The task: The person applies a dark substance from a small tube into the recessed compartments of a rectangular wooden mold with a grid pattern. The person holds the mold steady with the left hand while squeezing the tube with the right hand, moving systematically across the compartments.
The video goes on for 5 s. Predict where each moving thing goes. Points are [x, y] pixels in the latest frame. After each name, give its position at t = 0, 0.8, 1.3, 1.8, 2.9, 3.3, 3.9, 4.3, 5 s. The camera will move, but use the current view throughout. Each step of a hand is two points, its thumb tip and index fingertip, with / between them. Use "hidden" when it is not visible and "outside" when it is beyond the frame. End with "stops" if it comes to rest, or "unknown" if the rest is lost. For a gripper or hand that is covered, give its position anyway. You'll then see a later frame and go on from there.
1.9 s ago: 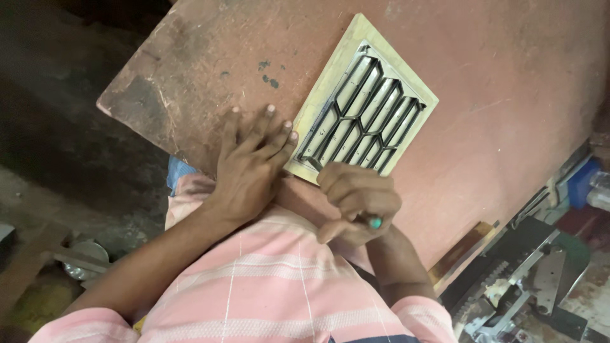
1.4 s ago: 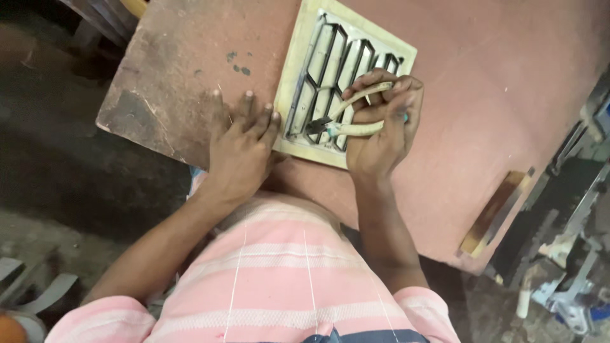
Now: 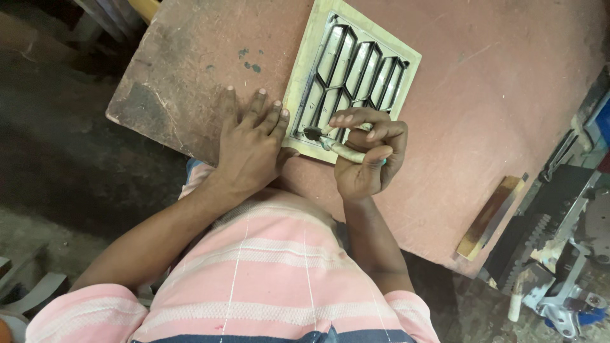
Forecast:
wooden die board with metal grid: [351, 81] [351, 84] [343, 89] [343, 90] [343, 88] [332, 89] stops
pliers with cream handles: [341, 143] [369, 151] [372, 170] [375, 166] [374, 150] [385, 148] [381, 146] [378, 144] [372, 145]
left hand: [292, 151]/[284, 114] [291, 152]/[285, 113] [291, 154]/[298, 128] [291, 153]/[294, 127] [291, 154]/[294, 127] [300, 170]/[303, 151] [329, 158]/[334, 141] stops
right hand: [391, 151]/[372, 137] [438, 170]/[431, 148] [410, 178]/[400, 164] [404, 172]/[391, 164] [410, 147]/[391, 142] [433, 157]/[418, 147] [423, 169]/[402, 155] [417, 164]/[396, 150] [414, 159]/[399, 138]

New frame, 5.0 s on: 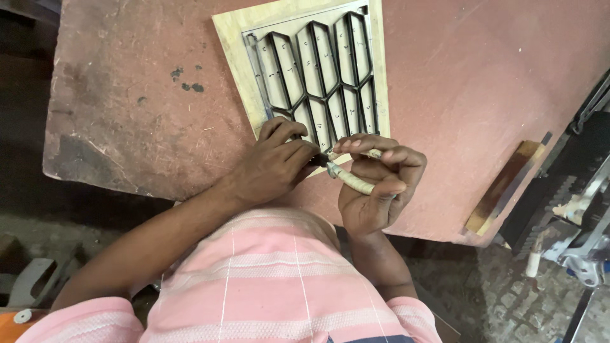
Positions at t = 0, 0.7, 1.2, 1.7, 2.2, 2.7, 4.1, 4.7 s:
wooden die board with metal grid: [311, 82] [310, 90] [307, 92] [309, 91] [302, 89] [305, 89] [308, 95] [303, 94]
pliers with cream handles: [351, 171] [337, 190] [361, 155] [347, 192] [355, 177] [346, 177] [334, 203] [364, 152]
left hand: [315, 168]/[317, 150] [310, 185]/[276, 103] [314, 184]/[285, 107] [304, 185]/[314, 151] [310, 171]/[307, 154] [310, 170]/[304, 157] [303, 182]/[264, 112] [298, 184]/[266, 117]
right hand: [401, 189]/[385, 158] [334, 217]/[342, 205] [422, 148]/[406, 138] [386, 212]/[376, 192] [407, 196]/[390, 172] [390, 189]/[375, 166] [339, 217]/[345, 202] [430, 144]/[409, 130]

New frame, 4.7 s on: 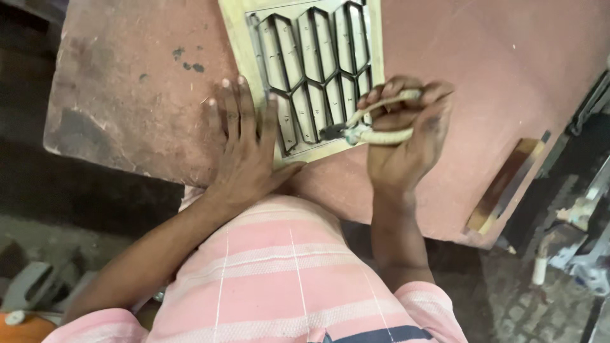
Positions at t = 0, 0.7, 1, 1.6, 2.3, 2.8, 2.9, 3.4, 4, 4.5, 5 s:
pliers with cream handles: [370, 124] [342, 176] [354, 161] [352, 148] [346, 140] [344, 146] [344, 144] [343, 166] [342, 154] [335, 153] [338, 173]
left hand: [300, 168]/[270, 97] [312, 154]/[315, 140] [313, 157]/[315, 141] [314, 154]/[311, 139] [313, 155]/[311, 139] [314, 155]/[310, 140] [312, 154]/[310, 140] [303, 164]/[265, 88] [311, 153]/[307, 141] [312, 154]/[306, 143] [302, 164]/[263, 95]
right hand: [435, 110]/[414, 101] [367, 206]/[365, 184] [399, 179]/[389, 163] [400, 158]/[383, 138] [392, 141]/[361, 113] [392, 144]/[362, 119] [392, 142]/[362, 120] [348, 167]/[355, 158] [393, 164]/[379, 143] [382, 158]/[362, 129] [322, 204]/[344, 193]

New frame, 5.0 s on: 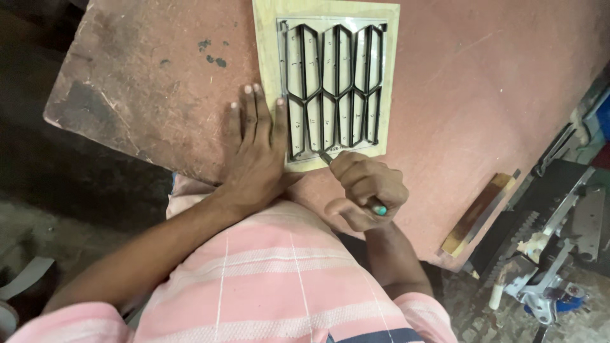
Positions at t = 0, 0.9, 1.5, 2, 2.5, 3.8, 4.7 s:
pliers with cream handles: [350, 181] [368, 166] [389, 176] [361, 179] [369, 155] [360, 150] [392, 119]
right hand: [334, 210]/[352, 201] [420, 184]/[405, 166] [443, 203]/[433, 183] [394, 210]/[384, 187] [430, 167]/[410, 149] [412, 154]/[386, 138] [461, 104]/[445, 98]

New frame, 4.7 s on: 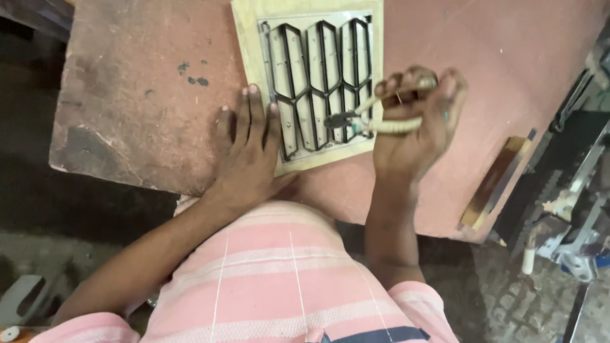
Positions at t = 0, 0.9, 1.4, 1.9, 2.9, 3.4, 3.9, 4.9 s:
wooden die board with metal grid: [315, 86] [313, 85] [313, 86] [322, 89] [298, 87] [298, 81] [297, 79] [292, 79]
pliers with cream handles: [376, 114] [356, 176] [383, 159] [369, 177] [387, 161] [376, 160] [388, 164] [372, 149]
left hand: [296, 176]/[271, 108] [298, 174]/[270, 104] [291, 170]/[272, 100] [295, 185]/[308, 121] [322, 172]/[329, 140] [325, 163]/[331, 140] [321, 160]/[333, 133] [321, 163]/[326, 140]
right hand: [444, 90]/[429, 84] [394, 191]/[375, 168] [447, 168]/[446, 121] [402, 177]/[389, 159] [440, 182]/[417, 167] [421, 183]/[396, 167] [437, 200]/[414, 178] [422, 170]/[395, 156]

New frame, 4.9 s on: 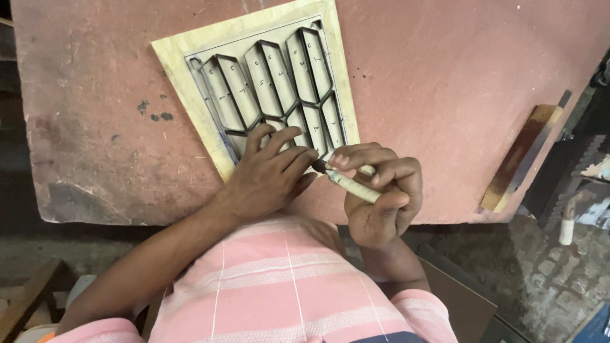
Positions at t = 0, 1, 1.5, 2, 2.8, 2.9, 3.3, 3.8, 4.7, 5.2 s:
pliers with cream handles: [351, 179] [339, 185] [336, 165] [350, 190] [340, 200] [321, 210] [346, 186] [341, 187] [335, 197] [357, 144]
left hand: [313, 177]/[313, 155] [312, 172]/[310, 157] [303, 189]/[308, 132] [314, 175]/[312, 158] [313, 172]/[313, 156] [310, 172]/[314, 156] [314, 171]/[313, 156] [313, 171]/[312, 155] [313, 174]/[314, 156] [305, 187]/[309, 125]
right hand: [406, 205]/[378, 184] [387, 200]/[361, 164] [356, 102]/[349, 142] [407, 210]/[389, 177] [375, 230]/[361, 204] [329, 261]/[323, 234] [406, 206]/[380, 184] [397, 202]/[372, 180] [368, 200]/[346, 184] [386, 94]/[386, 87]

